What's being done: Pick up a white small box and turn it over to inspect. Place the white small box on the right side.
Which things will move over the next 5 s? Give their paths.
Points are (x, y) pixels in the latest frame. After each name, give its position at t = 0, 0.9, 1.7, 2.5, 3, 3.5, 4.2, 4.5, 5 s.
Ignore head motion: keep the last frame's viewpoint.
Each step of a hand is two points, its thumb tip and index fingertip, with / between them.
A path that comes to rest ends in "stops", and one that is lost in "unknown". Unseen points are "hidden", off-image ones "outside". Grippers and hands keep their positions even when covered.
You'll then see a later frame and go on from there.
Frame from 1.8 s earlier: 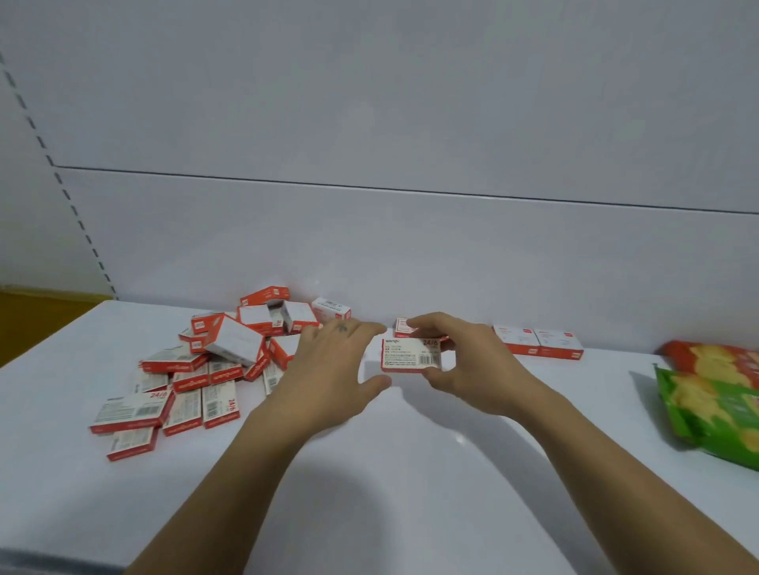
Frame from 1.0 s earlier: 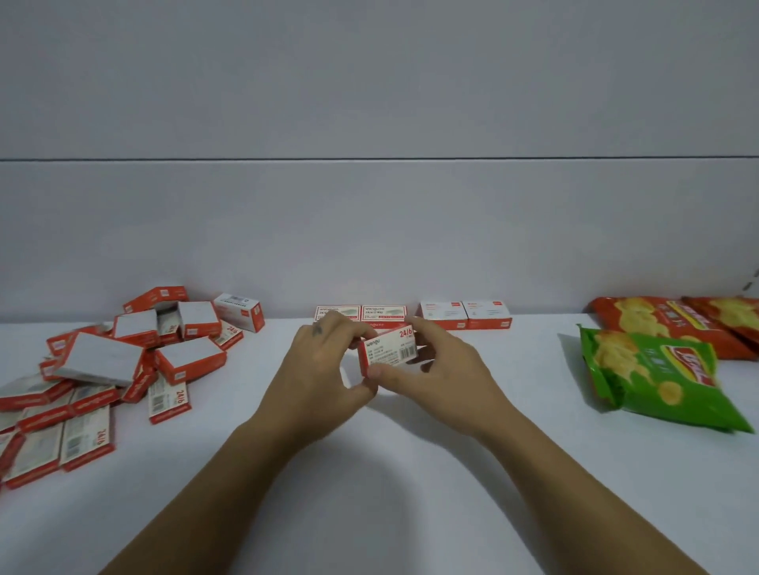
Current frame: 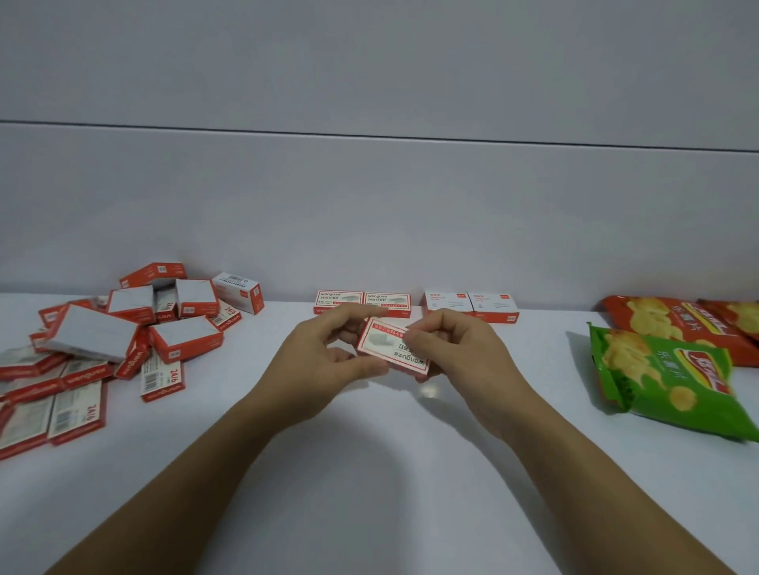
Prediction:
small white and red staple box: (395, 346) (381, 346) (331, 319) stops
small white and red staple box: (77, 410) (77, 410) (77, 410) (77, 410) (77, 410) (77, 410) (88, 423) (101, 424) (241, 358)
left hand: (386, 361)/(387, 308) (352, 329)/(355, 320) (301, 332)/(294, 300) (308, 334)/(302, 304) (252, 367)/(238, 327) (72, 429)/(38, 377) (9, 461)/outside (53, 454)/(27, 399) (205, 400)/(181, 322)
right hand: (407, 337)/(406, 337) (382, 371)/(379, 321) (333, 328)/(336, 309) (339, 321)/(336, 309) (311, 344)/(317, 309) (115, 414)/(120, 360) (43, 452)/(75, 412) (85, 446)/(80, 387) (252, 379)/(221, 321)

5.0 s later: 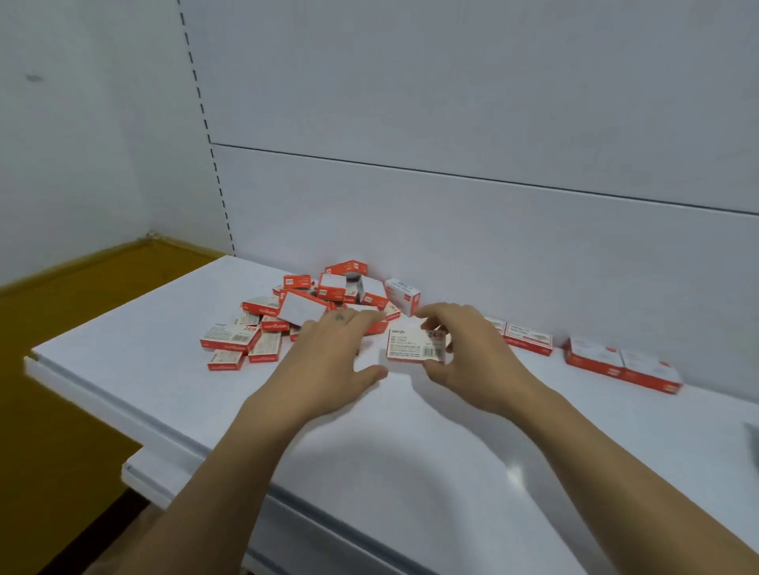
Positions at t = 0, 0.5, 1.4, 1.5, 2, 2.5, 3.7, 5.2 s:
small white and red staple box: (414, 343) (516, 357) (506, 364) (504, 363) (513, 362) (514, 356) (529, 363) (530, 351)
left hand: (391, 362)/(387, 302) (510, 379)/(509, 330) (522, 392)/(513, 335) (513, 389)/(507, 343) (509, 376)/(499, 320) (506, 371)/(504, 333) (481, 369)/(477, 334) (339, 347)/(334, 313)
right hand: (424, 360)/(412, 310) (529, 374)/(526, 328) (501, 359)/(504, 335) (521, 355)/(504, 333) (519, 364)/(523, 356) (516, 365)/(508, 352) (531, 374)/(520, 365) (352, 346)/(364, 327)

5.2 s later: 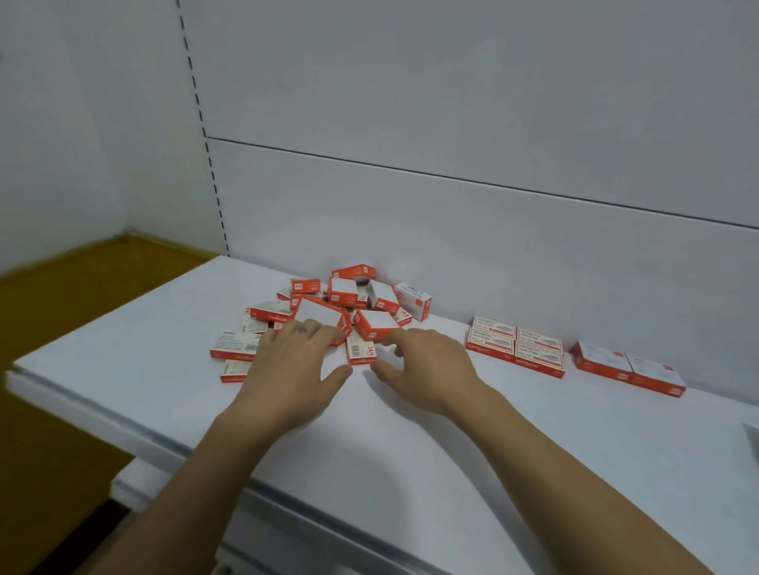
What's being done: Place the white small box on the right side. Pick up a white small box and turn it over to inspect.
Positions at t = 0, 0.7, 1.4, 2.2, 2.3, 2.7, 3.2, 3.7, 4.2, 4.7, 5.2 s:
small white and red staple box: (361, 347) (361, 352) (481, 336) (463, 335) (463, 337) (466, 339) (468, 341) (471, 345) (475, 357) (481, 367) (478, 356)
left hand: (357, 357)/(347, 322) (346, 352)/(344, 318) (472, 341)/(473, 294) (457, 350)/(459, 319) (455, 354)/(459, 321) (467, 367)/(467, 322) (464, 360)/(459, 324) (471, 340)/(469, 327) (467, 372)/(475, 332) (459, 372)/(465, 336) (454, 368)/(459, 338)
right hand: (369, 356)/(377, 336) (357, 362)/(375, 350) (492, 356)/(498, 333) (460, 339)/(481, 309) (447, 337)/(476, 312) (451, 342)/(466, 325) (487, 345)/(473, 330) (473, 348)/(475, 334) (472, 371)/(482, 340) (481, 370)/(480, 354) (483, 360)/(476, 347)

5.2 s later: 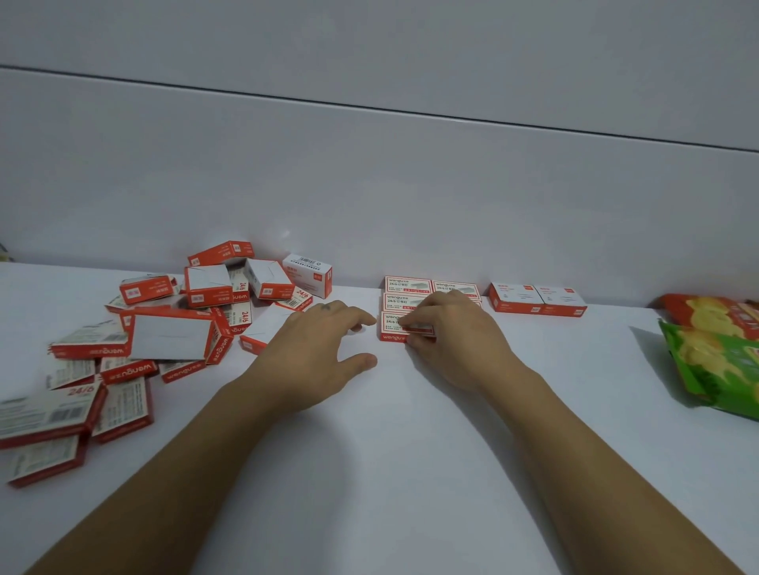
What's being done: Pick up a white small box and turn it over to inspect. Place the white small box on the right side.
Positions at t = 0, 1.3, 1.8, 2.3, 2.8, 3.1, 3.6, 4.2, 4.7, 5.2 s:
small white and red staple box: (45, 414) (45, 414) (52, 416) (78, 383) (414, 295) (498, 312) (491, 350) (491, 346) (495, 351) (497, 341)
left hand: (378, 351)/(377, 312) (130, 407)/(72, 357) (115, 389)/(16, 391) (142, 377)/(4, 328) (428, 321)/(379, 256) (526, 347)/(477, 273) (478, 372)/(470, 320) (500, 376)/(492, 321) (490, 371)/(480, 324) (508, 363)/(485, 316)
right hand: (408, 330)/(397, 316) (194, 411)/(185, 336) (140, 446)/(135, 374) (210, 369)/(199, 307) (431, 291)/(421, 269) (508, 318)/(496, 300) (498, 335)/(487, 326) (477, 352)/(480, 304) (505, 343)/(482, 333) (488, 339)/(490, 315)

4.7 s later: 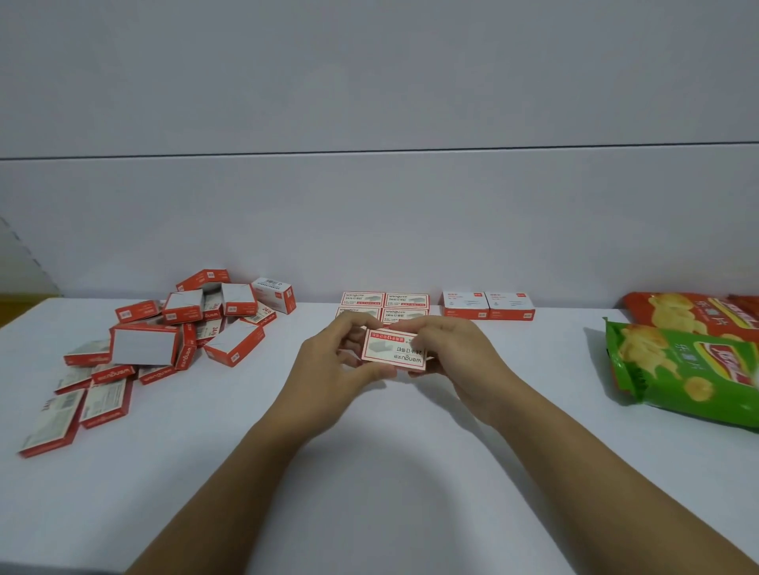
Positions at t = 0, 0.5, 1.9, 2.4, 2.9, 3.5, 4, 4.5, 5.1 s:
small white and red staple box: (394, 350) (392, 340) (398, 337) stops
small white and red staple box: (106, 402) (106, 402) (106, 402) (106, 402) (106, 402) (106, 402) (93, 407) (110, 410) (259, 345)
left hand: (394, 369)/(383, 326) (402, 359)/(383, 319) (357, 344)/(345, 309) (368, 351)/(357, 317) (329, 354)/(314, 312) (109, 413)/(74, 374) (54, 438)/(14, 402) (77, 433)/(34, 391) (249, 361)/(233, 305)
right hand: (414, 343)/(388, 335) (391, 339)/(401, 319) (401, 347)/(400, 327) (399, 336)/(403, 324) (347, 344)/(350, 300) (148, 413)/(143, 362) (55, 435)/(82, 404) (112, 423)/(109, 398) (274, 361)/(254, 335)

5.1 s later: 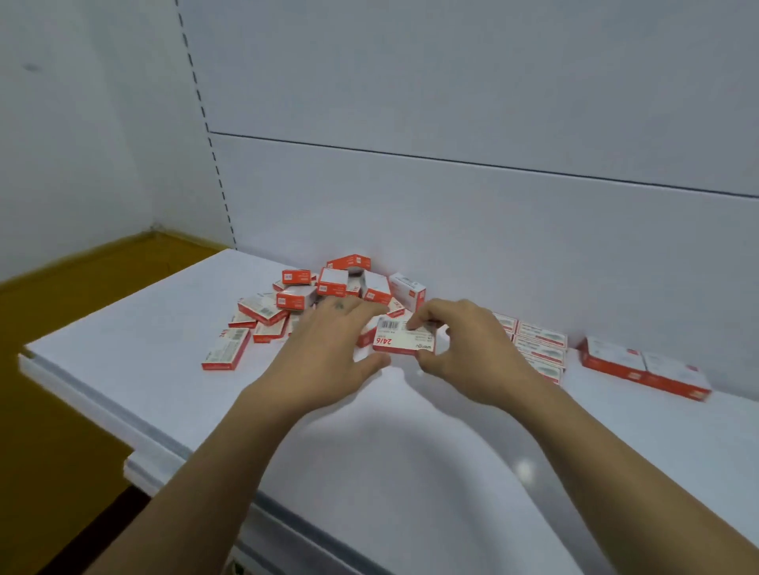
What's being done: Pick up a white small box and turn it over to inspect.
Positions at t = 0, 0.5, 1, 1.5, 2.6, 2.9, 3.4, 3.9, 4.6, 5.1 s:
small white and red staple box: (403, 337) (584, 360) (563, 370) (552, 366) (588, 353) (562, 354) (544, 357) (544, 366) (505, 310) (491, 313)
left hand: (396, 349)/(392, 294) (563, 376)/(569, 317) (546, 395)/(555, 335) (553, 388)/(546, 345) (569, 357)/(577, 368) (561, 365)/(556, 357) (558, 369)/(554, 347) (530, 346)/(531, 328) (471, 324)/(466, 296) (468, 319)/(465, 296)
right hand: (417, 356)/(405, 326) (596, 383)/(595, 340) (583, 394)/(578, 350) (561, 374)/(571, 332) (590, 386)/(595, 322) (569, 385)/(582, 329) (572, 375)/(572, 354) (554, 385)/(561, 343) (515, 316)/(514, 304) (499, 318)/(499, 308)

